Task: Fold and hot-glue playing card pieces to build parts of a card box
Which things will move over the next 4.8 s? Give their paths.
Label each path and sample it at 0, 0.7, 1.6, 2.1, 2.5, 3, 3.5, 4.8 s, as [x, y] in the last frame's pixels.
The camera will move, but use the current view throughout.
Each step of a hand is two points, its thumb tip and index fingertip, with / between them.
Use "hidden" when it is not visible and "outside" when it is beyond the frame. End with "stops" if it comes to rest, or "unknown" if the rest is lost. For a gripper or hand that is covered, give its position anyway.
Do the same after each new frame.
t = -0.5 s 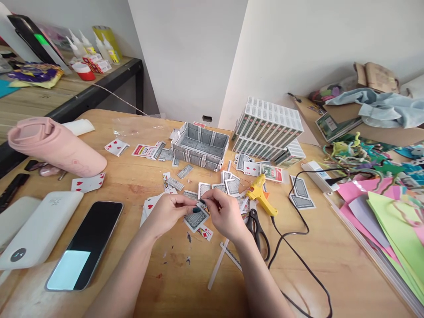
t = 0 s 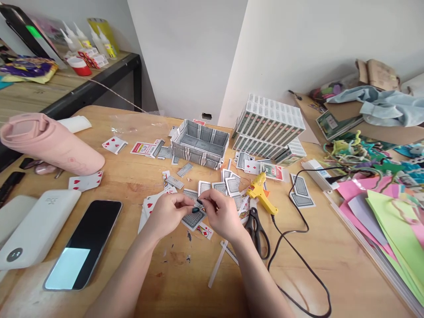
folded playing card piece: [199, 207] [201, 204] [203, 197] [192, 201] [193, 202] [181, 191] [182, 190] [199, 200]
square folded card with patterned back: [204, 188] [204, 188] [204, 188] [204, 188] [204, 188] [204, 188] [207, 187] [221, 192]
left hand: [193, 208]/[195, 208] [200, 204]/[200, 204] [198, 200]/[201, 193] [196, 196]/[197, 198] [197, 197]/[198, 201] [178, 185]/[180, 186] [180, 184]/[179, 184] [201, 203]/[198, 199]
right hand: [205, 202]/[199, 204] [209, 198]/[202, 199] [213, 194]/[208, 195] [210, 193]/[207, 193] [209, 193]/[207, 194] [218, 190]/[212, 181] [203, 197]/[205, 179] [248, 195]/[246, 185]

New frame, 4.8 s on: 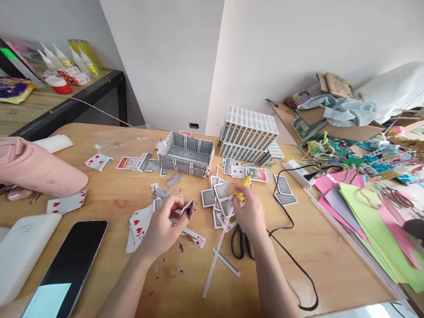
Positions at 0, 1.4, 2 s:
folded playing card piece: [187, 209] [185, 195] [187, 202]
yellow hot glue gun: [244, 191] [228, 207] [232, 205]
left hand: [190, 212]/[187, 208] [179, 199]/[178, 202] [178, 199]/[176, 200]
right hand: [235, 200]/[233, 190] [223, 212]/[217, 215] [225, 209]/[224, 220]

